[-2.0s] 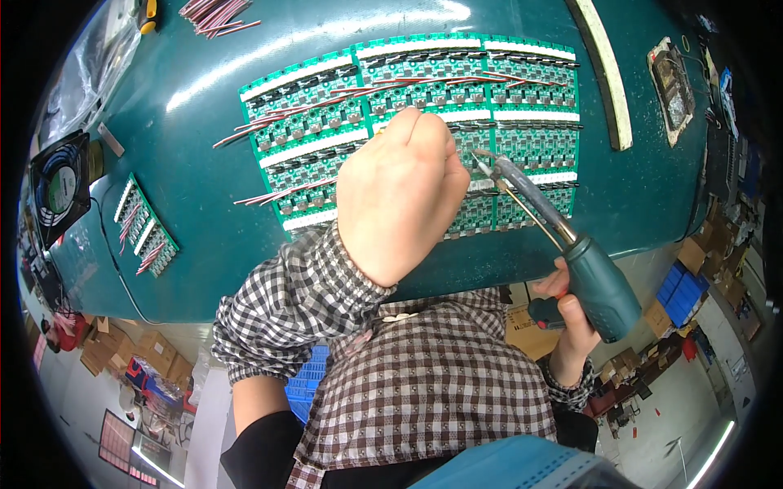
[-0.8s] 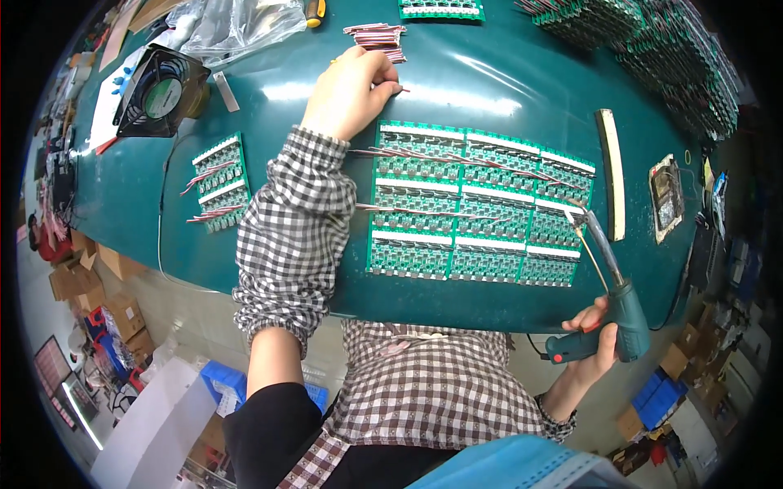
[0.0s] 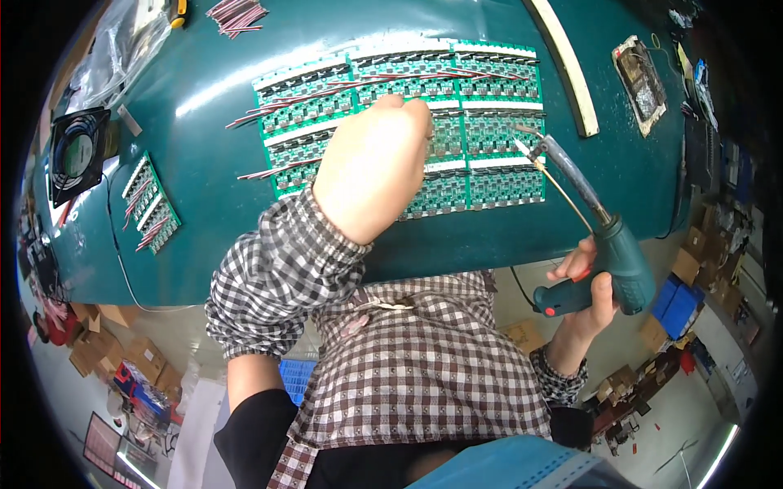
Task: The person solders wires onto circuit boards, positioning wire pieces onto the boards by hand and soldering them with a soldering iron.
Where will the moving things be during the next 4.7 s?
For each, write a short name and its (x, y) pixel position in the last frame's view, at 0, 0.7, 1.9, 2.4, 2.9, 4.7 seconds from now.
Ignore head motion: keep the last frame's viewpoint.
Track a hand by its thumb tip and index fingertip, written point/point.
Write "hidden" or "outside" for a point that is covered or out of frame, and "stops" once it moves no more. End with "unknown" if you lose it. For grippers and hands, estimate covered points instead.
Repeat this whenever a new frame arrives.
teal soldering gun: (612, 237) (597, 234) (567, 235) stops
left hand: (421, 140)/(418, 131) (439, 143)/(429, 137) (433, 140)/(428, 137) stops
right hand: (602, 277)/(586, 236) (588, 275)/(575, 237) (548, 271)/(545, 234) (541, 272)/(541, 234) (542, 274)/(543, 236) (549, 271)/(549, 234)

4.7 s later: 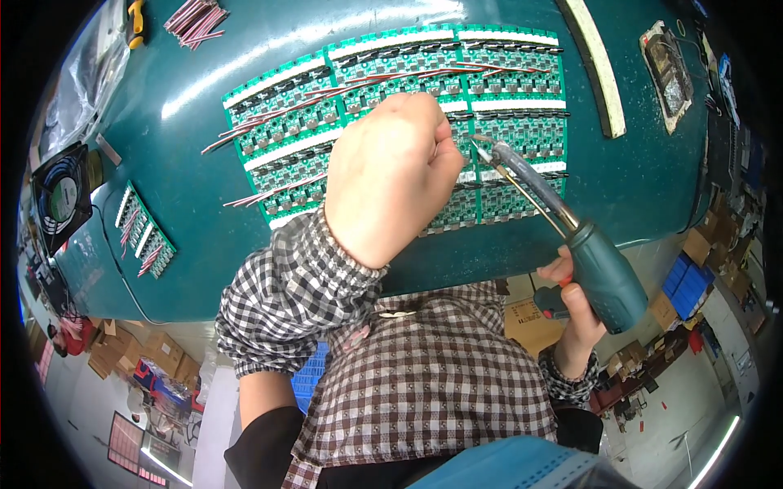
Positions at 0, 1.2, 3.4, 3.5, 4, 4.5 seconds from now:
teal soldering gun: (589, 246) (683, 251) (584, 255) (584, 255) (592, 256) (594, 256)
right hand: (565, 291)/(567, 242) (679, 275)/(662, 247) (545, 297)/(574, 245) (544, 297)/(574, 243) (565, 295)/(567, 251) (567, 299)/(570, 253)

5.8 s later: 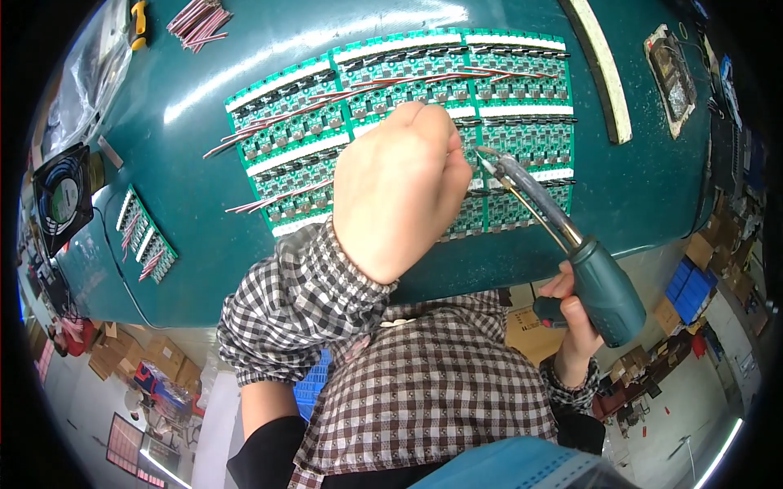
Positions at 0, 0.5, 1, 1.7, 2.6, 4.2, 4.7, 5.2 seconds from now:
right hand: (563, 303)/(567, 258) (561, 299)/(565, 256) (558, 297)/(563, 254) (559, 298)/(567, 254) (565, 304)/(564, 261) (540, 306)/(561, 262) (537, 305)/(560, 264) (537, 304)/(554, 271)

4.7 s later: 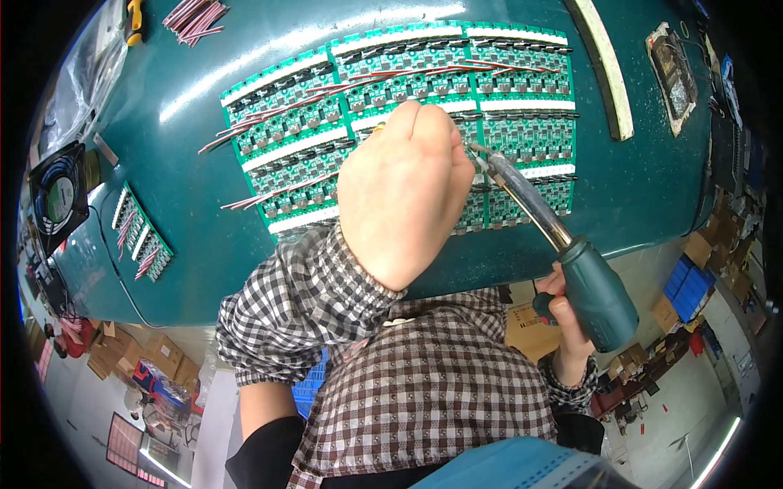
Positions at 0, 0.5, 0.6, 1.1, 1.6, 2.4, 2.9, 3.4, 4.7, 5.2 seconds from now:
teal soldering gun: (582, 262) (583, 262) (583, 262) (586, 260) (729, 289) (637, 286) (643, 281) (627, 259) (597, 259) (595, 259)
right hand: (539, 303)/(561, 262) (539, 302)/(556, 270) (537, 303)/(557, 270) (539, 302)/(561, 266) (706, 280)/(710, 255) (631, 320)/(607, 283) (639, 317)/(613, 280) (621, 297)/(598, 256) (568, 306)/(571, 260) (566, 310)/(567, 262)

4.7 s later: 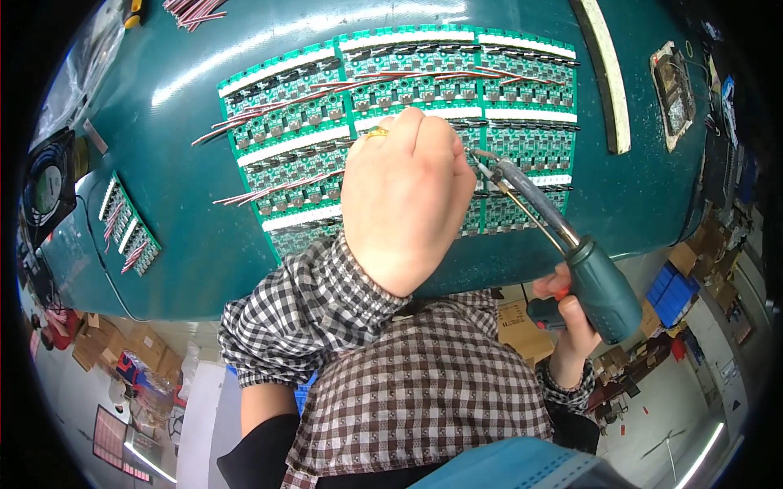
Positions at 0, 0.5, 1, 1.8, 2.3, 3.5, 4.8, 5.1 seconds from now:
teal soldering gun: (589, 260) (587, 261) (593, 262) (645, 234) (643, 234) (649, 238) (638, 205) (639, 202)
short red, white and black wire piece: hidden hidden hidden (440, 160) (432, 158) (438, 160) (448, 141) (448, 141)
right hand: (561, 305)/(563, 261) (558, 308)/(560, 263) (563, 309)/(565, 264) (649, 254)/(625, 223) (644, 261)/(619, 227) (649, 264)/(626, 230) (641, 215)/(616, 193) (642, 213)/(616, 192)

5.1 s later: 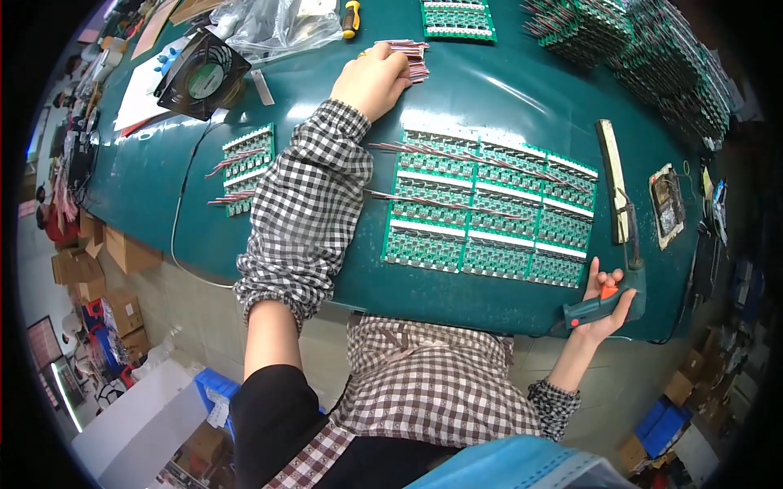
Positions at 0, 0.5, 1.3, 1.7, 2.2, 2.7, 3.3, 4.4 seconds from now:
teal soldering gun: (633, 284) (639, 292) (639, 280) (636, 289) (640, 302) (641, 278) (631, 308) (611, 312)
short red, white and black wire piece: hidden hidden hidden (528, 205) (520, 218) (522, 224) hidden (538, 227)
left hand: (406, 80)/(400, 71) (417, 89)/(410, 82) (419, 73)/(411, 69) (518, 198)/(517, 191) (521, 219)/(520, 214) stops
right hand: (635, 292)/(616, 278) (640, 300)/(623, 285) (641, 291)/(623, 274) (638, 305)/(618, 285) (636, 323)/(624, 293) (645, 300)/(624, 272) (626, 332)/(610, 312) (593, 336)/(592, 314)

